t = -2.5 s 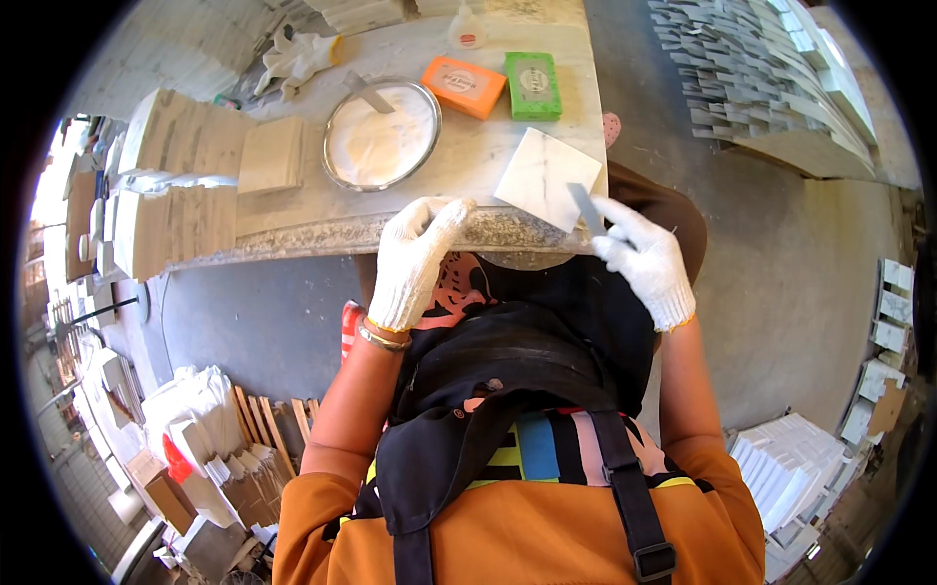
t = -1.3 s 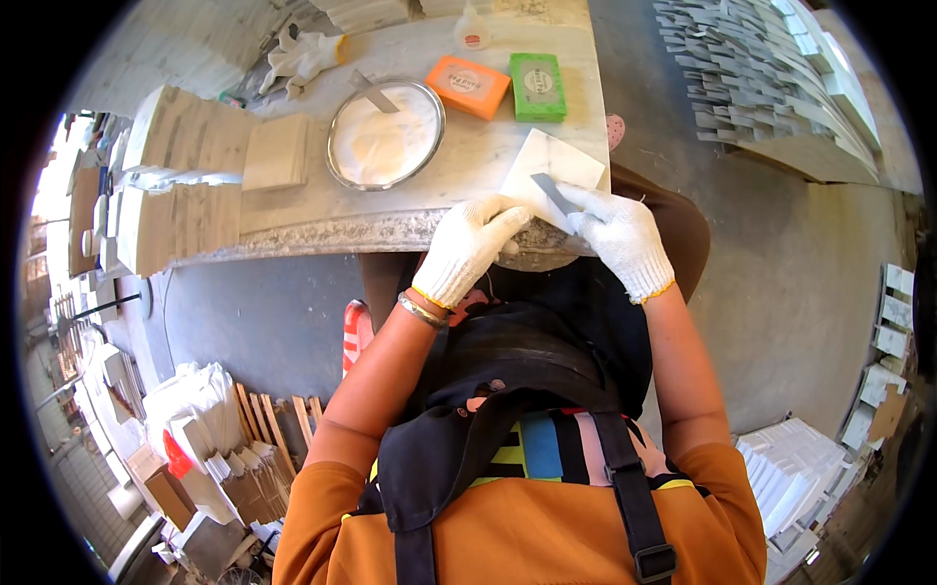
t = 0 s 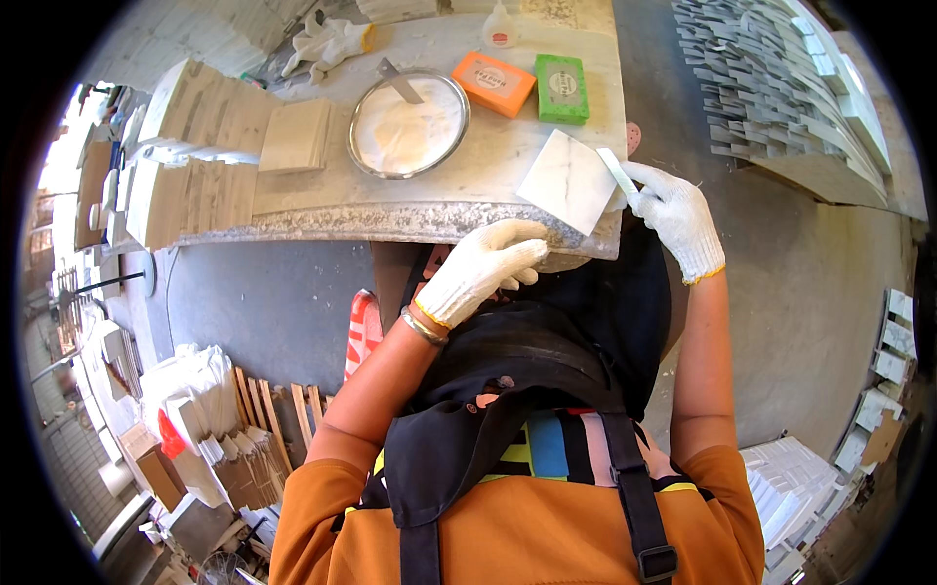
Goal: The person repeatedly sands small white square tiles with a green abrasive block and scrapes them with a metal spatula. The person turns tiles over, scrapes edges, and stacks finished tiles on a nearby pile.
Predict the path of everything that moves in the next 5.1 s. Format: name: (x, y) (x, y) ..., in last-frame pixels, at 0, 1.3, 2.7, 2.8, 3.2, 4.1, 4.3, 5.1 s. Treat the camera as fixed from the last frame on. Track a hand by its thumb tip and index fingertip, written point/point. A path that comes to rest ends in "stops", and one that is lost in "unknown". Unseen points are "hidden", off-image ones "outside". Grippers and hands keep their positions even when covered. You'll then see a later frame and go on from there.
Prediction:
white square marble tile: (567, 181) (559, 199) (465, 197) (453, 204) (448, 215) (436, 209) stops
flat metal spatula blade: (618, 174) (619, 205) (462, 152) (472, 143) (433, 131) (427, 142) stops
left hand: (543, 246)/(542, 239) (551, 239)/(545, 246) (435, 213)/(445, 180) (421, 215)/(431, 184) (413, 217)/(427, 192) (398, 200)/(419, 182) stops
right hand: (636, 194)/(626, 172) (641, 231)/(629, 205) (498, 174)/(497, 169) (498, 150)/(496, 147) (485, 128)/(476, 118) (479, 132)/(469, 128) (479, 140)/(469, 133) (488, 146)/(473, 135)

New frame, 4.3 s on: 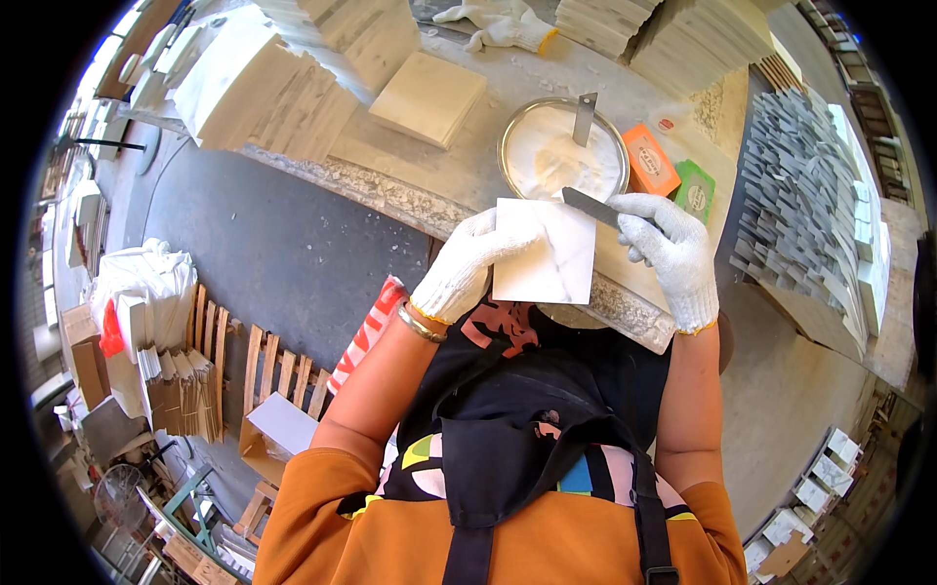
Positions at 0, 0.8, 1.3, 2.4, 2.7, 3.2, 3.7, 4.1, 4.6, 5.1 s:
white square marble tile: (543, 252) (544, 251) (544, 254) (547, 258) (552, 257) (546, 257) (548, 254) (569, 265) (570, 274) (569, 274)
flat metal spatula blade: (591, 206) (592, 209) (601, 216) (609, 225) (613, 189) (611, 202) stops
small translucent glue bottle: (668, 118) (668, 118) (668, 118) (668, 118) (668, 118) (668, 118) (694, 135) (667, 239) (644, 261) (642, 260)
left hand: (526, 233)/(542, 217) (525, 232)/(542, 216) (527, 232)/(544, 215) (532, 238)/(545, 221) (531, 240)/(544, 222) (524, 237)/(538, 218) (526, 235)/(539, 216) (553, 247)/(566, 230) (555, 256)/(568, 238) unknown
right hand: (628, 219)/(616, 204) (631, 228)/(621, 208) (640, 228)/(626, 215) (649, 232)/(635, 221) (637, 197)/(626, 189) (686, 153)/(707, 136) (680, 145)/(681, 132) (652, 260)/(655, 222) (637, 279)/(640, 250) (635, 275)/(638, 249)

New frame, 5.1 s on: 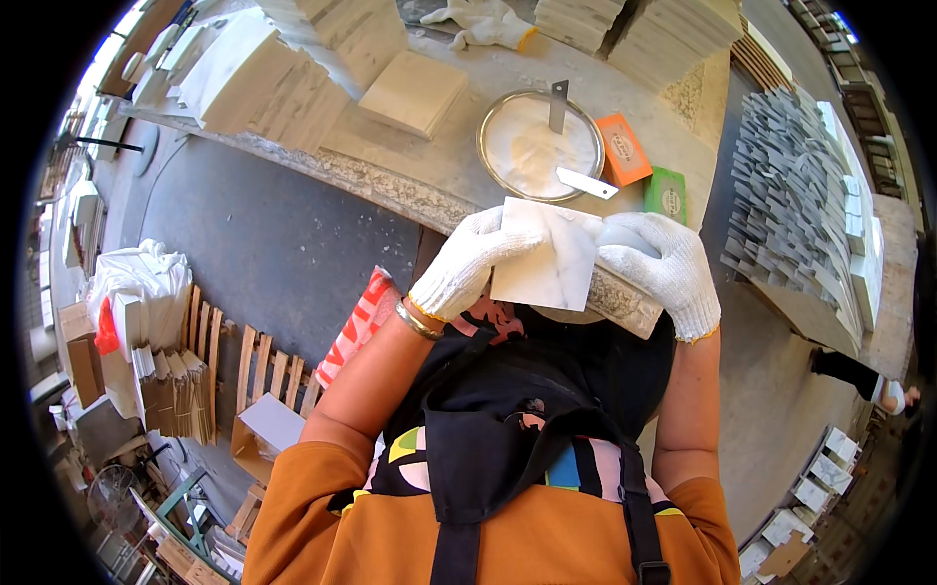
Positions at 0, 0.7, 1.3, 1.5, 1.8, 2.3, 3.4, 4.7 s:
white square marble tile: (547, 253) (546, 254) (529, 227) (522, 226) (522, 225) (511, 219) (524, 119) (652, 267)
flat metal spatula blade: (586, 183) (586, 183) (586, 183) (586, 183) (586, 183) (578, 176) (615, 201) (683, 271)
small translucent glue bottle: (618, 237) (651, 213) (651, 122) stops
right hand: (611, 253)/(615, 229) (648, 224)/(646, 202) (642, 128)/(650, 112) (656, 129)/(665, 112) (615, 178)/(620, 168) (590, 167)/(582, 161) (614, 225)/(616, 202) (680, 288)/(683, 266)

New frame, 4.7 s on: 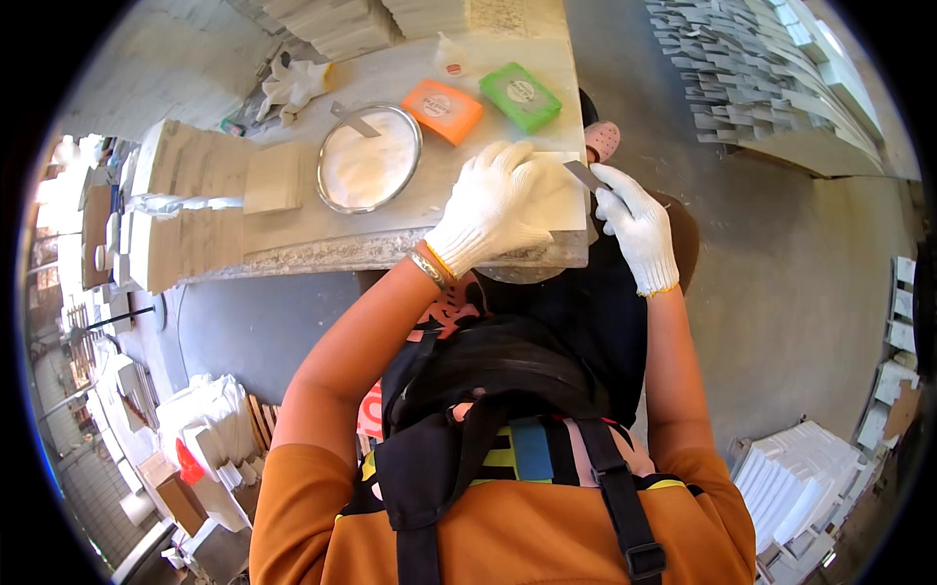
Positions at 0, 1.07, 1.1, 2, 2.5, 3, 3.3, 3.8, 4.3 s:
flat metal spatula blade: (586, 175) (576, 164) (578, 165) (595, 193) (615, 224) (620, 226) (640, 185) (619, 190) (605, 188)
left hand: (539, 228)/(545, 160) (545, 231)/(551, 157) (546, 231)/(552, 157) (542, 227)/(548, 157) (573, 234)/(581, 162) (576, 239)/(566, 157) (564, 246)/(571, 181) (528, 272)/(532, 218) (567, 256)/(564, 157)
right hand: (601, 194)/(595, 170) (596, 184)/(587, 164) (596, 185)/(587, 165) (607, 226)/(603, 197) (605, 220)/(608, 205) (640, 254)/(639, 241) (656, 213)/(655, 194) (634, 214)/(629, 195) (623, 211)/(616, 191)

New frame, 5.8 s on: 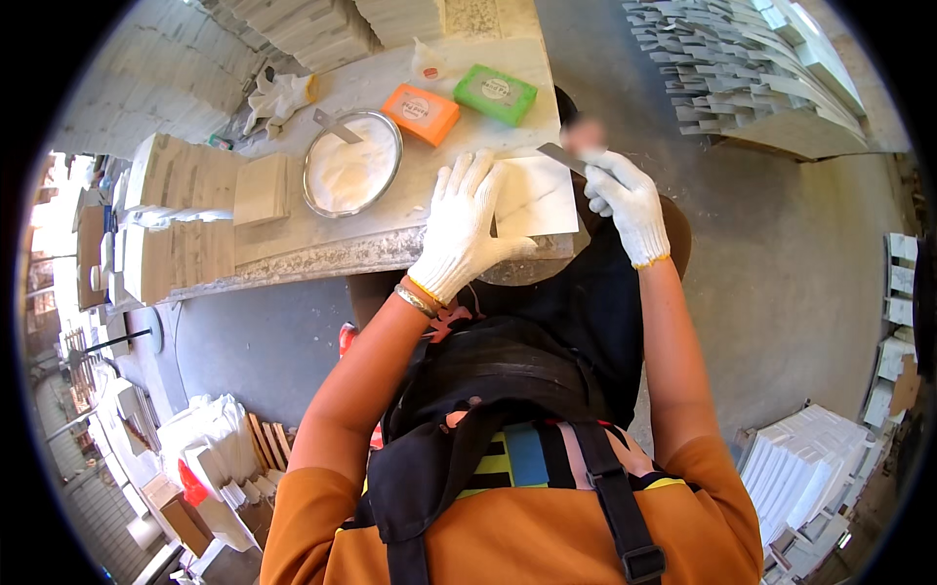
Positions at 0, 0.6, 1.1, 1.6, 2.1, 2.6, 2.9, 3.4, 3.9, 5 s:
flat metal spatula blade: (565, 158) (552, 205) (552, 259) (432, 268) (393, 174) (377, 181) stops
green abrasive block: (495, 94) (495, 94) (495, 94) (495, 94) (495, 94) (491, 92) (523, 79) (593, 188) (587, 189) (589, 150)
left hand: (523, 242)/(505, 167) (523, 240)/(502, 168) (500, 265)/(473, 201) (465, 280)/(475, 281) (382, 252)/(407, 266) (434, 276)/(433, 261) (511, 260)/(498, 198) (543, 235)/(554, 169) stops
right hand: (594, 171)/(582, 161) (580, 216)/(572, 203) (586, 263)/(572, 249) (479, 293)/(461, 248) (432, 182)/(416, 155) (486, 103)/(491, 64) (523, 95)/(536, 64) (587, 192)/(612, 161) (580, 203)/(609, 161) (582, 162)/(605, 128)

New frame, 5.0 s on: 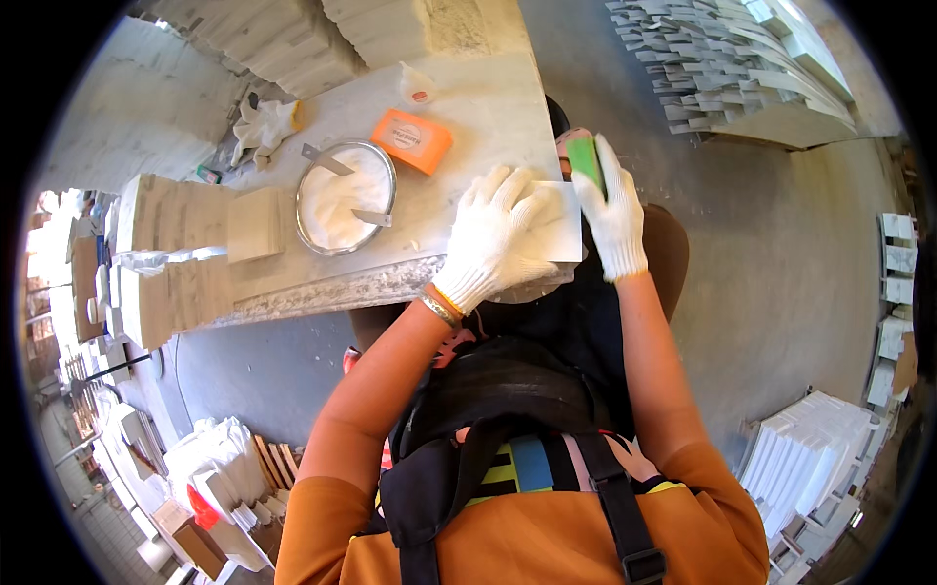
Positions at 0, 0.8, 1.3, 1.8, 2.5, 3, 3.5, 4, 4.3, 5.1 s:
white square marble tile: (540, 221) (540, 203) (541, 216) (538, 216) (540, 214) (543, 213) (543, 213) (540, 206) (546, 197) (543, 209)
green abrasive block: (586, 168) (609, 195) (572, 155) (576, 176) (574, 167) (568, 145) (567, 144) (619, 246) (610, 189) (589, 221)
left hand: (544, 258)/(551, 194) (541, 243)/(539, 183) (527, 251)/(546, 199) (528, 254)/(546, 203) (528, 253)/(547, 200) (529, 254)/(548, 200) (526, 254)/(549, 201) (517, 231)/(547, 207) (542, 221)/(534, 194) (544, 243)/(558, 198)
right hand: (579, 181)/(600, 144) (617, 193)/(612, 172) (565, 177)/(587, 137) (569, 196)/(591, 153) (567, 188)/(587, 145) (561, 168)/(582, 127) (560, 167)/(581, 126) (608, 263)/(633, 220) (616, 190)/(608, 170) (576, 233)/(606, 184)

